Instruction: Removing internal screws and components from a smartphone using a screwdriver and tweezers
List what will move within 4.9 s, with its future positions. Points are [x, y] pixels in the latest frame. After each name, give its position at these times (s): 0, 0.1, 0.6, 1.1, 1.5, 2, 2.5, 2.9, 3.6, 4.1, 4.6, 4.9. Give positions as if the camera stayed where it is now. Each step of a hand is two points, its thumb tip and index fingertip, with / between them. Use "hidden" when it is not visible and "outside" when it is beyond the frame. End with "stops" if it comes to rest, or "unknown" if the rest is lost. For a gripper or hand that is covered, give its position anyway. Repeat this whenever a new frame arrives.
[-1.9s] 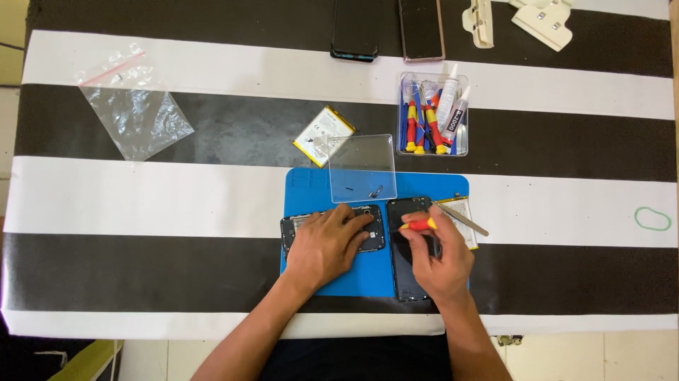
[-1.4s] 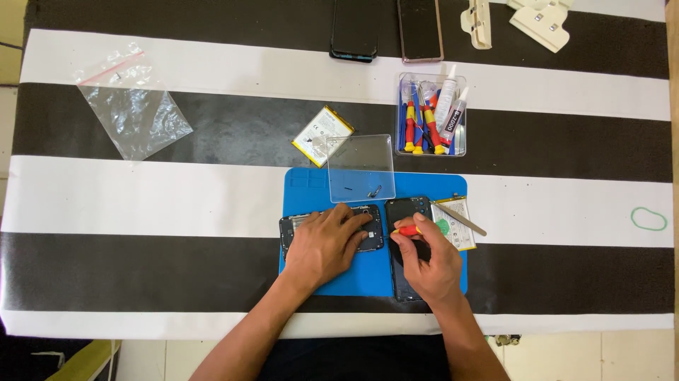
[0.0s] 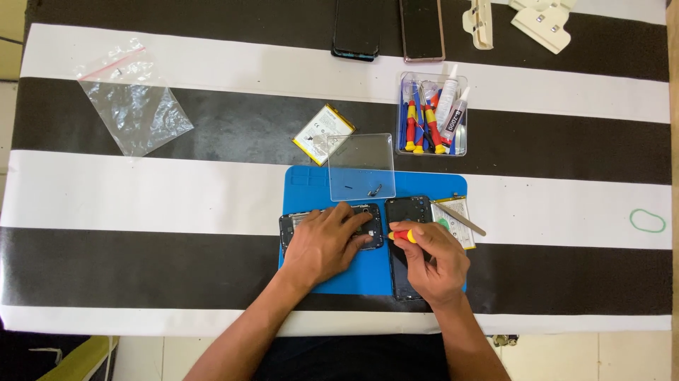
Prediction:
red and yellow screwdriver: [401, 236] [397, 235] [395, 233] [398, 233] [398, 237] [396, 234] [399, 229] [394, 231] [388, 226] [385, 221] stops
left hand: [368, 235]/[366, 220] [369, 235]/[366, 219] [362, 232]/[365, 219] [361, 232]/[364, 219] [395, 243]/[397, 237] [397, 243]/[395, 229] [390, 232]/[402, 223] [392, 231]/[399, 228] [390, 238]/[397, 227] [391, 239]/[387, 221] [390, 231]/[393, 225] [390, 235]/[387, 218]
right hand: [396, 235]/[406, 225] [395, 235]/[402, 227] [394, 235]/[402, 228] [391, 233]/[404, 231] [391, 237]/[396, 237] [393, 235]/[397, 233] [391, 228]/[394, 226] [389, 229]/[390, 227] [382, 227]/[382, 224] [381, 223]/[380, 221] [383, 222]/[382, 219] [387, 220]/[384, 217]

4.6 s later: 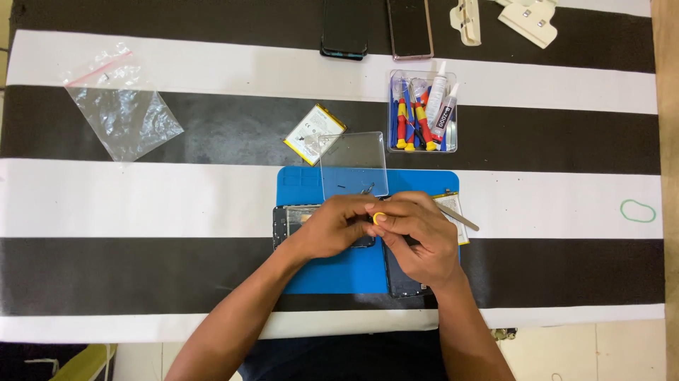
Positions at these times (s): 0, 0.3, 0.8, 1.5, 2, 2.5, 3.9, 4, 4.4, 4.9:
red and yellow screwdriver: [379, 219] [381, 217] [382, 216] [381, 217] [376, 221] [370, 219] [372, 216] [372, 217] [371, 218] [365, 215]
metal tweezers: [455, 215] [455, 215] [455, 215] [455, 215] [451, 212] [466, 224] [404, 237] stops
right hand: [374, 220]/[372, 217] [378, 218]/[375, 214] [377, 219]/[376, 216] [376, 217]/[375, 215] [445, 201]/[449, 187] [450, 218]/[454, 219] [397, 236]/[393, 234] [398, 235]/[392, 235] [403, 233]/[390, 236] [404, 231]/[392, 235]

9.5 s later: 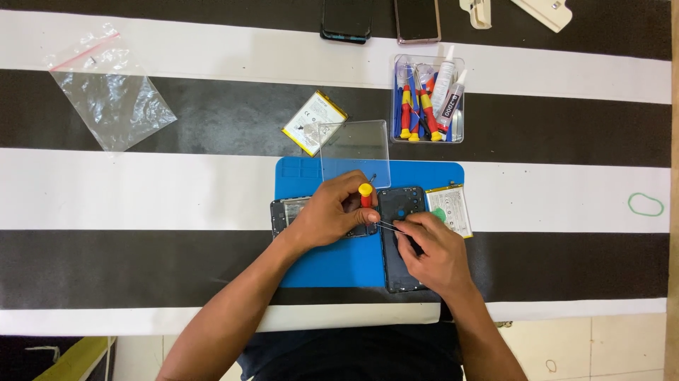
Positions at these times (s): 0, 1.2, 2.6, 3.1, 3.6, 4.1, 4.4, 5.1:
red and yellow screwdriver: [366, 199] [365, 198] [365, 198] [367, 199] [366, 199] [362, 196] [352, 187] [348, 184]
metal tweezers: [403, 234] [403, 233] [403, 233] [404, 234] [404, 233] [412, 193] [436, 192] [483, 224]
left hand: [381, 217]/[373, 204] [382, 216]/[374, 204] [382, 217]/[375, 204] [381, 217]/[374, 203] [382, 216]/[374, 204] [378, 214]/[371, 202] [367, 200]/[365, 191] [365, 195]/[365, 186]
right hand: [400, 230]/[394, 226] [402, 228]/[394, 227] [403, 229]/[396, 228] [401, 229]/[397, 226] [402, 227]/[397, 227] [403, 181]/[397, 176] [431, 194]/[429, 185] [479, 223]/[481, 213]

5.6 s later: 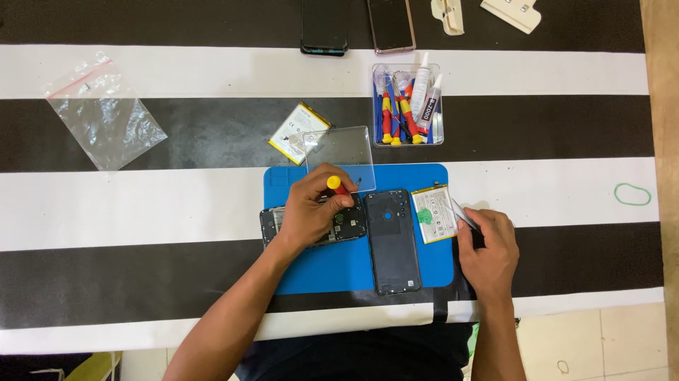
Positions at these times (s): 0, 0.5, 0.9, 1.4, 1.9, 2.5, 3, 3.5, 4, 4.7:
red and yellow screwdriver: [339, 189] [348, 193] [367, 194] [366, 191] [367, 187] [372, 187] [375, 195] [379, 195] [374, 200] [383, 189]
left hand: [356, 198]/[356, 189] [366, 206]/[367, 190] [382, 211]/[371, 194] [381, 211]/[372, 196] [364, 208]/[369, 195] [367, 207]/[374, 181] [373, 211]/[378, 195] [375, 201]/[376, 227] [369, 198]/[374, 223] [358, 190]/[363, 182]
right hand: [465, 220]/[465, 210] [465, 220]/[466, 210] [468, 218]/[468, 209] [395, 205]/[402, 182] [362, 193]/[366, 177] [365, 192]/[377, 168] [372, 191]/[369, 183] [388, 176]/[378, 192] [390, 182]/[375, 174] [396, 179]/[402, 161]

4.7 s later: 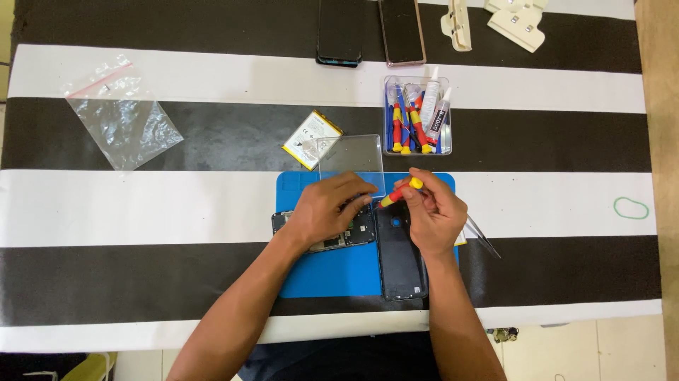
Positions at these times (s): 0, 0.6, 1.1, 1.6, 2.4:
red and yellow screwdriver: [395, 196] [396, 200] [385, 208] [394, 189] [518, 199]
left hand: [370, 196]/[376, 189] [376, 198]/[378, 195] [378, 203]/[381, 197] [356, 194]/[365, 186] [361, 247]/[355, 205]
right hand: [407, 187]/[414, 170] [403, 193]/[402, 180] [397, 197]/[385, 191] [390, 194]/[400, 162] [516, 198]/[546, 178]

